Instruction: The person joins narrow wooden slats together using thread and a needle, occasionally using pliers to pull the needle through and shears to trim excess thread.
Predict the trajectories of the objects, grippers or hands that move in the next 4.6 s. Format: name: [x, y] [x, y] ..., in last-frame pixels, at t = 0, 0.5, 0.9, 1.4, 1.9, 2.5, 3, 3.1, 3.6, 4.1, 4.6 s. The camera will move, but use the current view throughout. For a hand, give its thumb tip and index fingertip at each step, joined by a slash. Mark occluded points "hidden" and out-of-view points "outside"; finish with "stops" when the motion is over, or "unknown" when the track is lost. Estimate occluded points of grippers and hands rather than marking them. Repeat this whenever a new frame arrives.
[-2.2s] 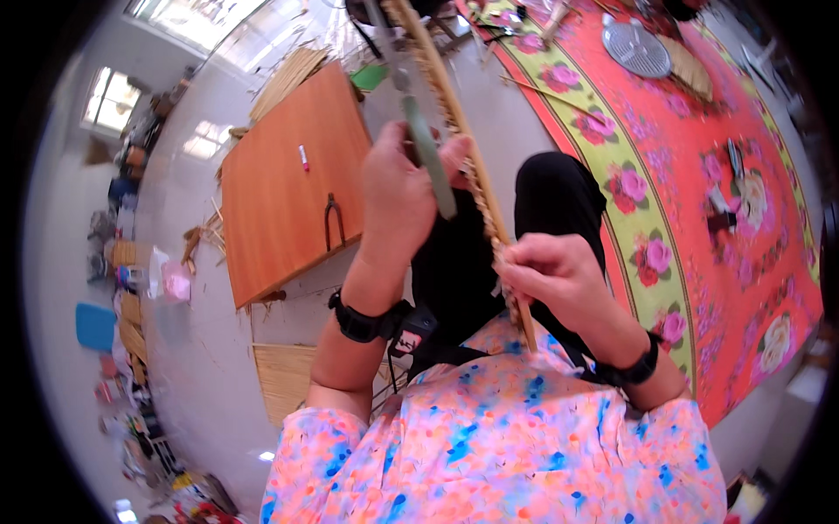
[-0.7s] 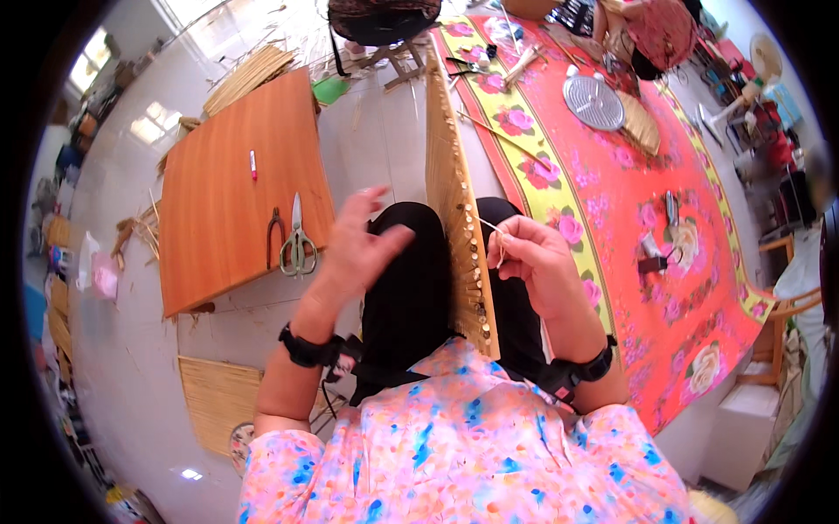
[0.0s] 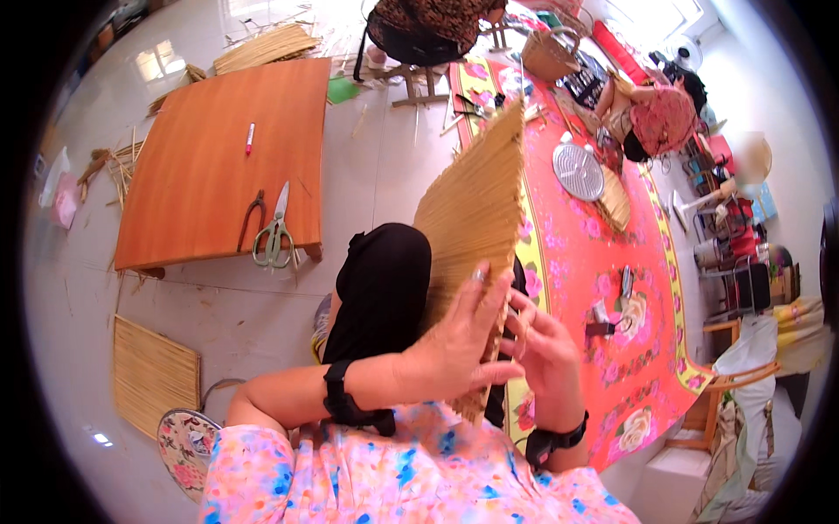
panel of narrow wooden slats: [478, 236] [468, 250] [474, 243] [481, 226] [493, 275] [497, 263] [493, 264] [496, 260] [502, 255] [515, 232] [502, 239]
white thread: [515, 312] [521, 290] [518, 295] [519, 282] [518, 275] [512, 270] [507, 272] [509, 272] [509, 269] [508, 257] [496, 254]
left hand: [515, 373]/[505, 271] [476, 313]/[480, 255] [459, 301]/[498, 271] [479, 280]/[497, 257] [516, 283]/[522, 260] [494, 264]/[491, 256] [493, 256]/[492, 253] [501, 255]/[501, 252] [503, 248]/[502, 239] [496, 264]/[497, 261] [495, 251]/[501, 246]
right hand: [533, 324]/[526, 332] [539, 299]/[531, 309] [531, 302]/[524, 309] [542, 278]/[527, 287] [532, 270]/[523, 283] [530, 272]/[521, 282] [523, 272]/[511, 283] [520, 273]/[509, 283] [522, 274]/[518, 276] [526, 258]/[533, 254] [493, 264]/[491, 237]

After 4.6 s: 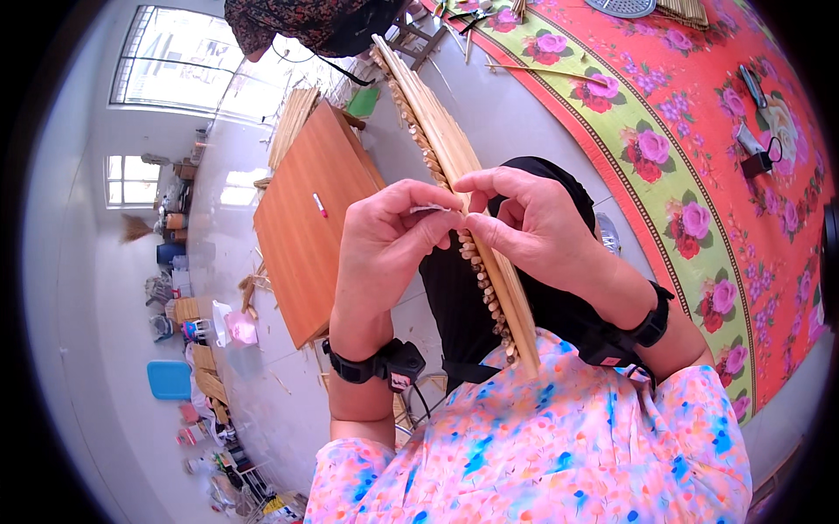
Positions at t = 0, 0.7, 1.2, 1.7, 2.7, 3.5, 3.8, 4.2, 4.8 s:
white thread: [464, 212] [461, 205] [463, 201] [477, 239] [472, 209] [479, 214] [469, 222] [493, 215] [494, 214]
left hand: [453, 214]/[458, 203] [475, 209]/[474, 206] [474, 210]/[476, 207] [463, 226]/[463, 221] [461, 212]/[458, 204] [452, 233]/[448, 230] [432, 243]/[429, 241] [470, 224]/[464, 222] [480, 212]/[466, 204]
right hand: [465, 227]/[461, 190] [472, 204]/[473, 187] [470, 206]/[472, 196] [491, 249]/[487, 239] [486, 206]/[479, 204] [508, 199]/[505, 196] [508, 206]/[508, 206] [511, 199]/[514, 202] [514, 237]/[520, 235]

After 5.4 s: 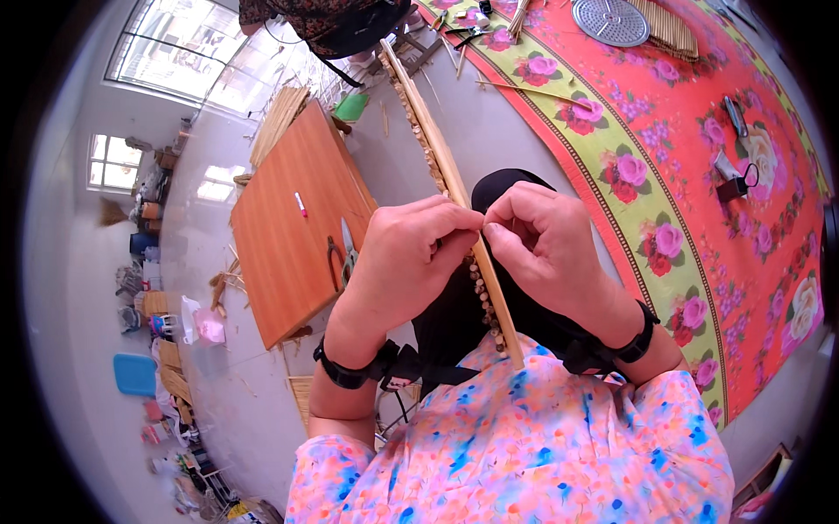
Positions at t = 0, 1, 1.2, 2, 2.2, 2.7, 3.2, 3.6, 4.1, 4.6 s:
white thread: [481, 229] [462, 223] [463, 233] [459, 220] [460, 220] [459, 221] [459, 220] [467, 208] [470, 219] [464, 217]
left hand: [468, 236]/[473, 221] [457, 218]/[450, 216] [457, 223]/[447, 221] [453, 217]/[447, 224] [452, 217]/[447, 225] [451, 218]/[446, 227] [447, 215]/[445, 220] [454, 218]/[456, 208] [434, 231]/[438, 223] [443, 212]/[433, 211]
right hand: [491, 228]/[498, 228] [481, 232]/[479, 227] [485, 240]/[479, 230] [467, 221]/[458, 213] [466, 220]/[463, 210] [470, 222]/[465, 211] [471, 218]/[477, 211] [477, 210]/[488, 205] [501, 213]/[508, 208] [491, 177]/[488, 187]

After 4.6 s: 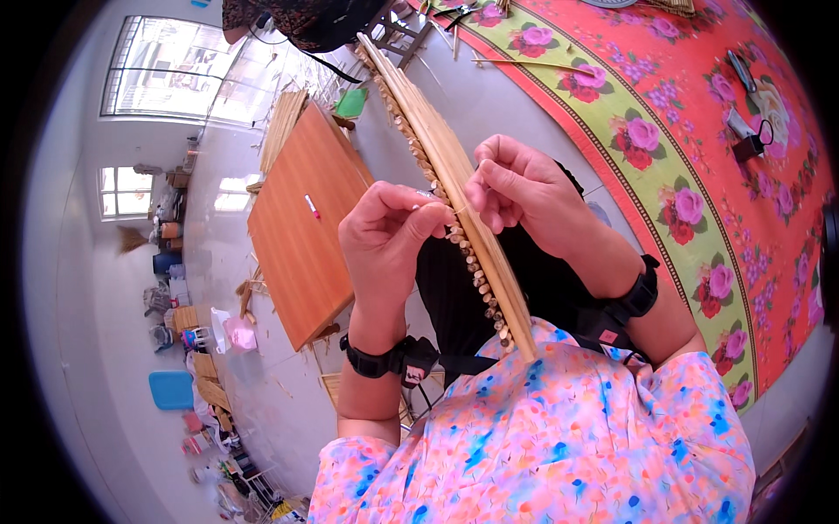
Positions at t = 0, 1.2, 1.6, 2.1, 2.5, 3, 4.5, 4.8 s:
panel of narrow wooden slats: [458, 193] [479, 247] [461, 215] [459, 195] [454, 189] [441, 185] [451, 199] [453, 197]
green-handled shears: hidden [364, 254] [364, 254] [364, 254] [364, 254] [363, 251] [407, 396] [409, 392]
white thread: [459, 207] [463, 173] [463, 186] [510, 178] [530, 169] [517, 174] [485, 182] [482, 179]
left hand: [434, 205]/[424, 205] [471, 205]/[471, 182] [444, 192]/[442, 184] [366, 196]/[360, 185] [380, 264]/[364, 264] [392, 264]/[384, 264] [471, 439]/[504, 408] [474, 422]/[503, 396]
right hand: [483, 161]/[482, 171] [479, 168]/[484, 173] [493, 184]/[491, 171] [502, 173]/[506, 176] [512, 163]/[519, 171] [502, 172]/[508, 178] [476, 190]/[485, 186] [475, 191]/[483, 187]

